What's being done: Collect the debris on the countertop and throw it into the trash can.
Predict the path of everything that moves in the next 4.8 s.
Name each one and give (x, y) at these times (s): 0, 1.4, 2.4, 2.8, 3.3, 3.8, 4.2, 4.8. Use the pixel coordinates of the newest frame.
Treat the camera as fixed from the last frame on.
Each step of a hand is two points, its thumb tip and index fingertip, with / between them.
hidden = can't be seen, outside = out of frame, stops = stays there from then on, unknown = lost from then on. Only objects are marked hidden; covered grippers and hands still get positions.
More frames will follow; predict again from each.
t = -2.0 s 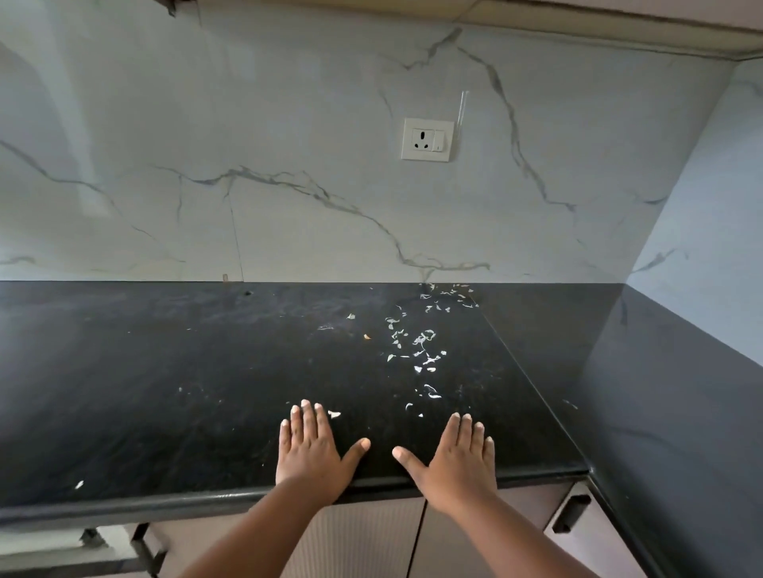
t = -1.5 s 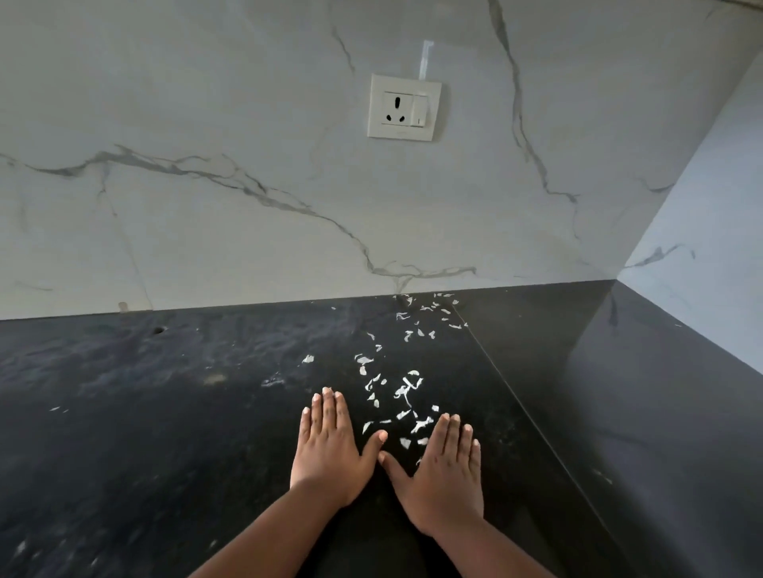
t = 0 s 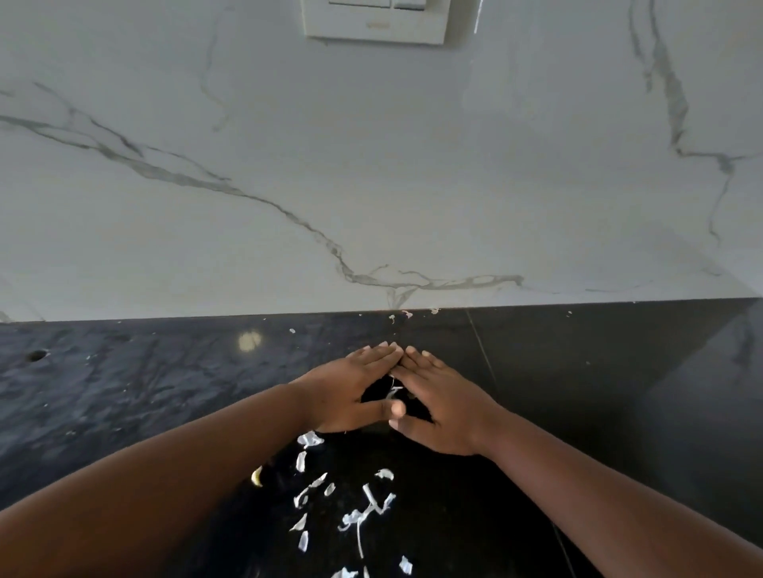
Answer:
pile of white peel scraps: (352, 489) (357, 497) (357, 497) (357, 497) (330, 532) (322, 520) outside outside
left hand: (404, 410)/(401, 346) (349, 406)/(364, 339) (282, 403)/(314, 345) (272, 378)/(283, 317) (232, 572)/(274, 433) outside/(272, 449) outside/(242, 539) outside
right hand: (389, 413)/(386, 355) (366, 382)/(376, 334) (346, 381)/(341, 337) (305, 383)/(313, 324) (271, 573)/(259, 458) outside/(282, 452) outside/(348, 496) outside

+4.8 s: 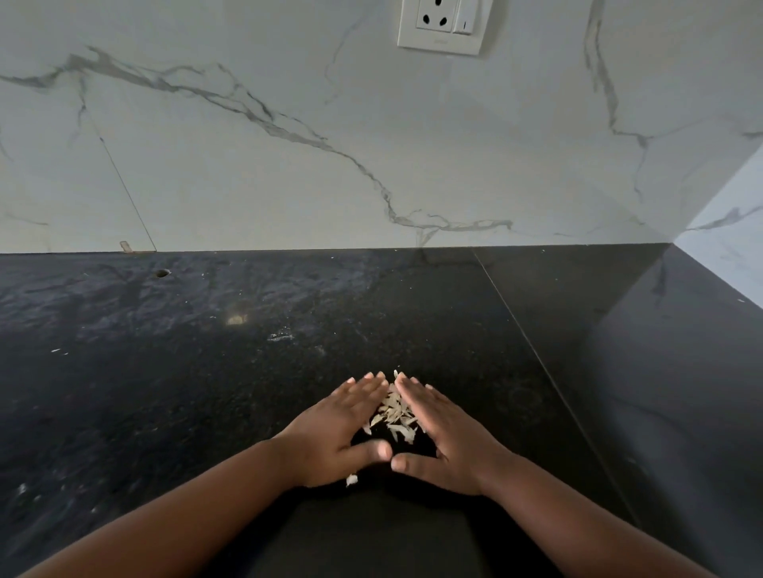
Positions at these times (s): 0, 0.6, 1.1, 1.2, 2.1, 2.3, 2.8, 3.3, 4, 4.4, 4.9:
pile of white peel scraps: (395, 414) (397, 402) (407, 411) (395, 407) (395, 407) (395, 407) (388, 414) (407, 410) (391, 419) (383, 480) (391, 563)
left hand: (395, 451)/(390, 376) (380, 489)/(345, 372) (446, 424)/(412, 343) (455, 385)/(425, 320) (530, 305)/(506, 264) (510, 310)/(483, 270) (410, 424)/(397, 356) (430, 433)/(412, 368) (408, 478)/(393, 365) outside/(381, 440) outside/(336, 556)
right hand: (391, 460)/(401, 372) (365, 416)/(425, 354) (449, 359)/(446, 335) (505, 327)/(498, 309) (525, 277)/(530, 249) (512, 310)/(511, 273) (400, 429)/(397, 376) (405, 406)/(429, 372) (385, 420)/(390, 365) (384, 500)/(370, 437) (415, 571)/(383, 511)

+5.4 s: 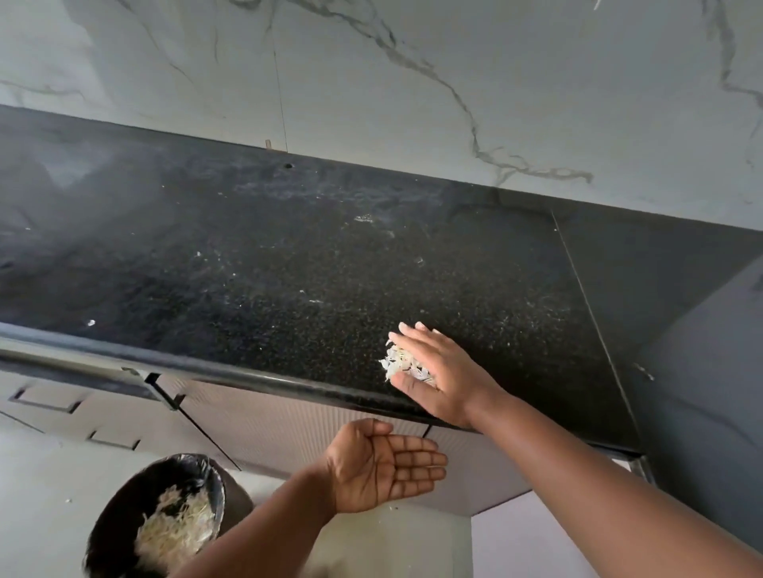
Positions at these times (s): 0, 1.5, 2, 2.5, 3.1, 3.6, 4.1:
pile of white peel scraps: (407, 364) (378, 431) (382, 433) (371, 447) (268, 503) (81, 538) (136, 538)
right hand: (394, 376)/(391, 330) (388, 401)/(380, 378) (395, 419)/(394, 385) (364, 457)/(372, 408) (269, 481)/(278, 449) (121, 495)/(102, 503) (169, 503)/(147, 515)

